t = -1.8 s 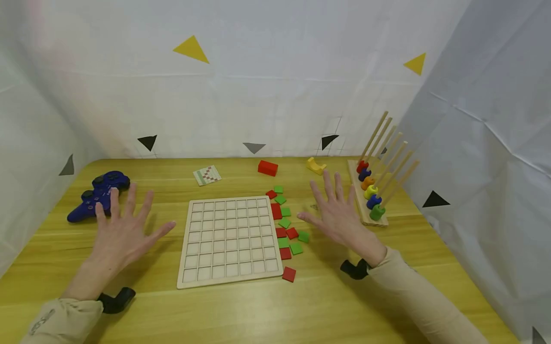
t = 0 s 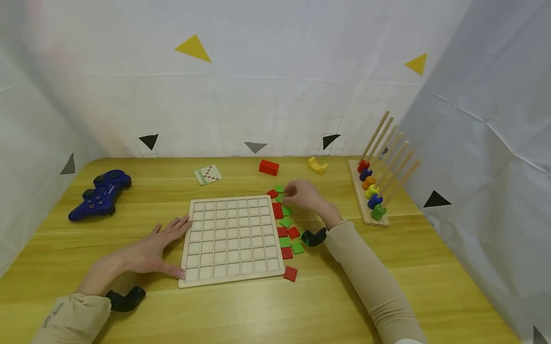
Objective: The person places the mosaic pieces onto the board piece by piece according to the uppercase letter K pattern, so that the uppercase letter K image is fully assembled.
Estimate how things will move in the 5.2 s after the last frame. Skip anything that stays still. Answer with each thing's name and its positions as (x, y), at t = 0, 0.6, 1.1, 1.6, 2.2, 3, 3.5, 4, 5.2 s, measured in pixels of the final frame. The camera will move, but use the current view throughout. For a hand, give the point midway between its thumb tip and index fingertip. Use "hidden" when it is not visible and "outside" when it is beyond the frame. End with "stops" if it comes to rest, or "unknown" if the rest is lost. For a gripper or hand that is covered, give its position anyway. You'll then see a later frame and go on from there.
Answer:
green square mosaic tile: (281, 198) (284, 196) (284, 195) (270, 192) (222, 200) (209, 205) stops
right hand: (288, 198) (293, 198) (293, 197) (277, 194) (231, 199) (217, 206) (217, 206) (218, 202) (282, 186)

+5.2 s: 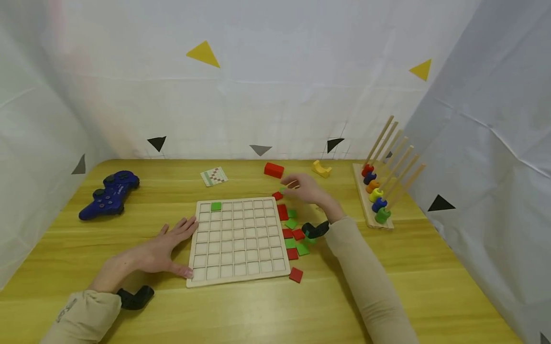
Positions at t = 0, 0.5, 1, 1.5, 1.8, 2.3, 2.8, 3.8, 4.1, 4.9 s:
green square mosaic tile: (284, 191) (284, 191) (287, 197) (289, 200) (289, 201) (288, 198) (283, 194) (248, 196) (230, 200) (214, 213)
right hand: (287, 188) (293, 189) (293, 195) (296, 199) (297, 201) (295, 199) (290, 197) (256, 200) (239, 203) (222, 214)

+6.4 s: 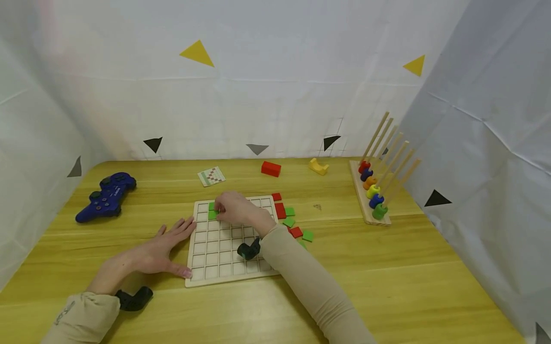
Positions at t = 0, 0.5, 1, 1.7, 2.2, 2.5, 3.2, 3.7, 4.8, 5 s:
right hand: (220, 215) (221, 215) (221, 211) (251, 208) (276, 206) (291, 206) (298, 211) stops

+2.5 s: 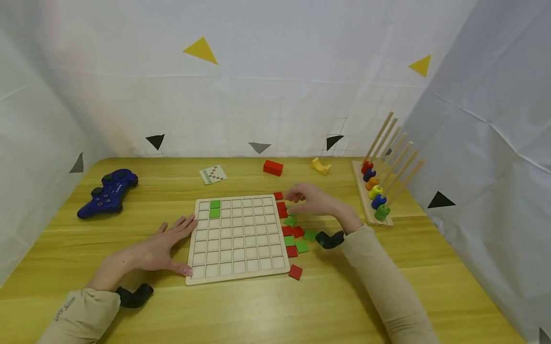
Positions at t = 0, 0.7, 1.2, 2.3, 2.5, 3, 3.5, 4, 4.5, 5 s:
green square mosaic tile: (291, 211) (291, 211) (292, 211) (291, 211) (291, 210) (289, 208) (273, 205) (238, 209) (221, 212) (215, 218)
right hand: (292, 205) (300, 211) (299, 212) (299, 213) (299, 213) (298, 211) (283, 209) (248, 213) (230, 214) (223, 219)

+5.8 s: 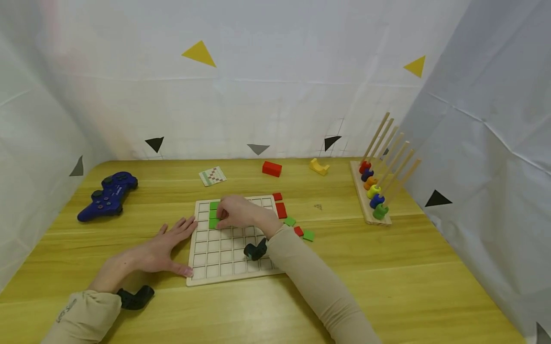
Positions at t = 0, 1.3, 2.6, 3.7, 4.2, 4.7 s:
right hand: (222, 224) (221, 224) (259, 214) (314, 224) (314, 234) (314, 231)

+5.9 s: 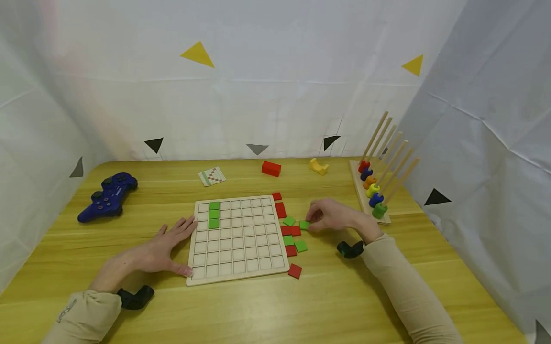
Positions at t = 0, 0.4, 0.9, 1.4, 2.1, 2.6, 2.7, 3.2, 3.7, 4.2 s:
green square mosaic tile: (304, 226) (304, 223) (304, 222) (303, 218) (268, 215) (238, 221) (231, 222) (209, 228) (212, 233) (212, 234)
right hand: (313, 226) (312, 224) (313, 223) (312, 219) (278, 218) (248, 222) (242, 223) (219, 229) (221, 234) (222, 235)

